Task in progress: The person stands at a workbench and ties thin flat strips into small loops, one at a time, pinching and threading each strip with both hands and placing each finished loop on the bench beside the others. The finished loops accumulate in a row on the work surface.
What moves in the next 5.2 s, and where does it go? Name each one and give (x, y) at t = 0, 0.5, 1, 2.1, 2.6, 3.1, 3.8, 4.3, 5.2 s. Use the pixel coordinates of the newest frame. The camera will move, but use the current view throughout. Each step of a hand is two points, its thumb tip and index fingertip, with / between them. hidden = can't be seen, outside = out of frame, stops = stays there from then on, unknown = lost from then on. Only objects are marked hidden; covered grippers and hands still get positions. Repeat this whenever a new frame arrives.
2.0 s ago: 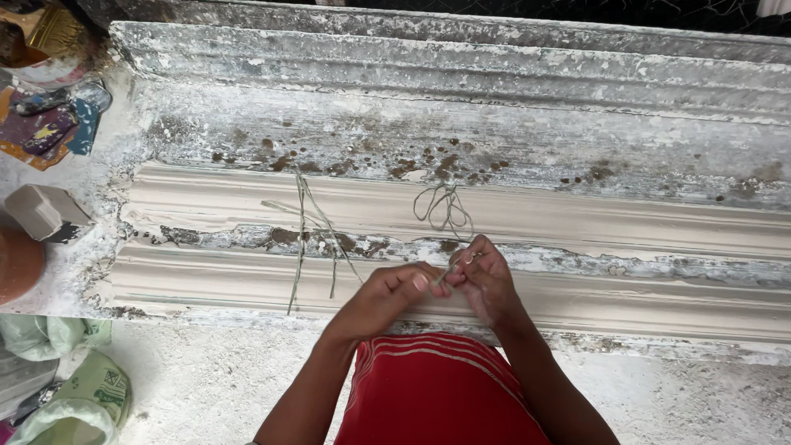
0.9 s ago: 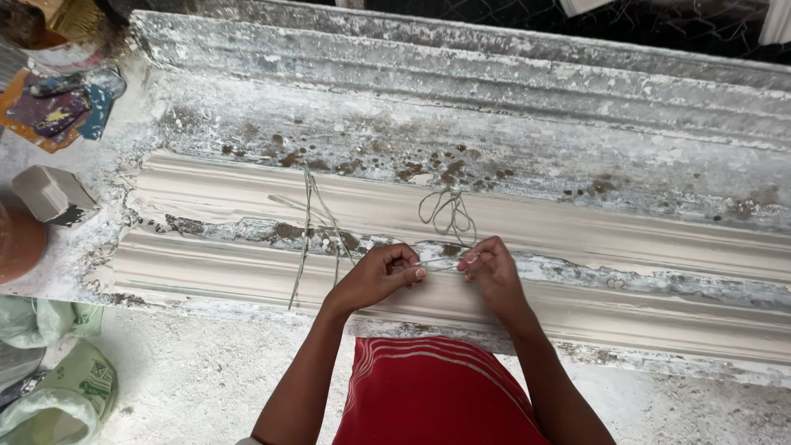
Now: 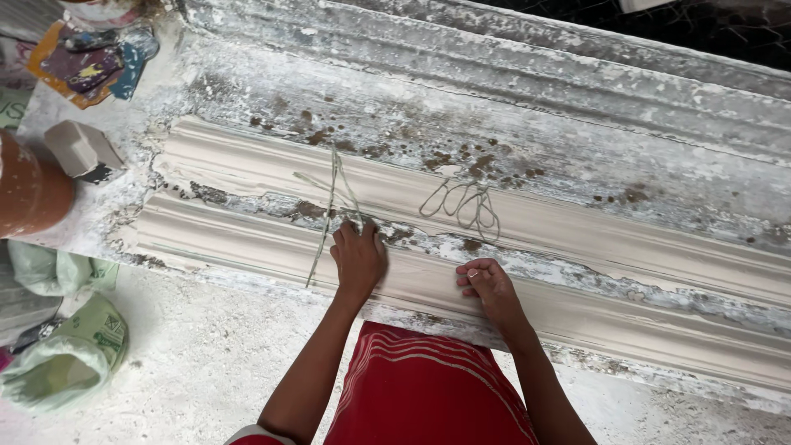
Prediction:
thin green strip: (352, 210) (352, 221) (361, 222) (415, 240) (415, 252) (396, 274) (433, 234) (412, 228) (398, 273)
left hand: (380, 232)/(373, 215) (370, 236)/(367, 223) (367, 234)/(363, 223) (406, 260)/(407, 274) (410, 269)/(408, 280) (382, 277)/(396, 267) (397, 254)/(398, 254) (400, 275)/(406, 260) (404, 256)/(408, 266)
right hand: (469, 266)/(461, 262) (446, 273)/(439, 270) (426, 257)/(417, 257) (439, 238)/(418, 233) (433, 239)/(415, 236) (408, 280)/(401, 282) (408, 245)/(394, 238) (416, 255)/(408, 253) (417, 266)/(417, 266)

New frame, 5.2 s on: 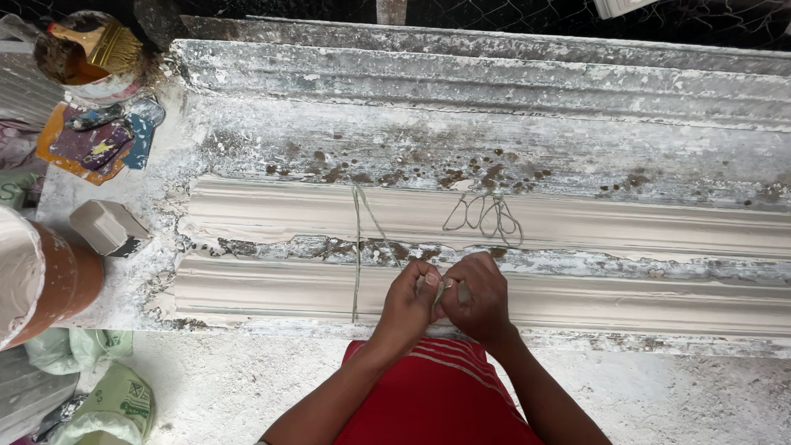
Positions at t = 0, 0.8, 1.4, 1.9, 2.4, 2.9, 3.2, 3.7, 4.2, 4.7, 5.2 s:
thin green strip: (440, 290) (460, 276) (448, 272) (450, 271) (450, 279) (459, 266) (454, 271) (443, 266) (459, 279) (462, 278) (423, 275)
left hand: (435, 272)/(441, 281) (451, 282)/(455, 271) (440, 278)/(447, 274) (448, 275)/(452, 274) (455, 281)/(457, 273) (444, 276)/(449, 273) (441, 278)/(445, 291) (429, 278)/(437, 271) (448, 293)/(462, 287) (441, 282)/(459, 295) (424, 248)/(414, 252)
right hand: (450, 279)/(451, 279) (460, 277)/(471, 273) (451, 273)/(452, 264) (455, 272)/(451, 268) (465, 273)/(461, 270) (449, 276)/(452, 246) (469, 269)/(463, 282) (462, 265)/(451, 265) (477, 261)/(474, 261) (485, 260)/(483, 265) (435, 298)/(442, 301)

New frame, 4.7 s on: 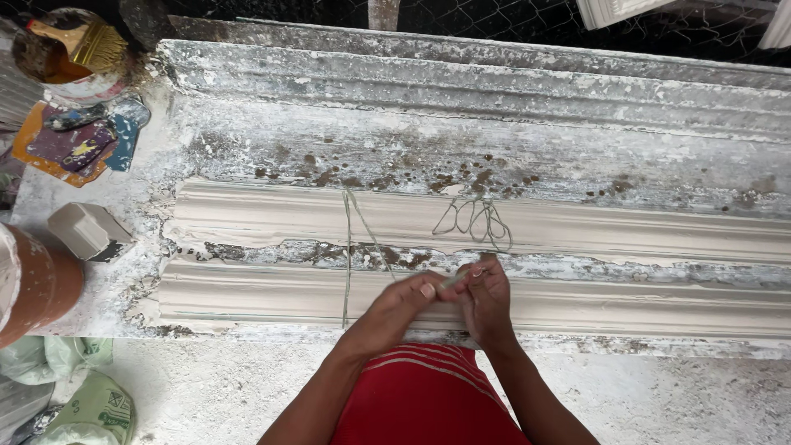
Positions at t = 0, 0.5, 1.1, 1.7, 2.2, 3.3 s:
thin green strip: (452, 282) (414, 279) (454, 289) (432, 273) (444, 218) (462, 213)
long thin green strip: (349, 258) (349, 258) (349, 258) (349, 258) (350, 245) (428, 236)
left hand: (431, 286)/(449, 299) (414, 252)/(404, 256) (447, 306)/(443, 307) (417, 278)/(407, 278) (375, 263)/(370, 253) (415, 263)/(425, 279)
right hand: (475, 264)/(473, 269) (426, 302)/(433, 305) (466, 275)/(472, 276) (459, 261)/(457, 261) (440, 199)/(443, 184) (428, 228)/(407, 231)

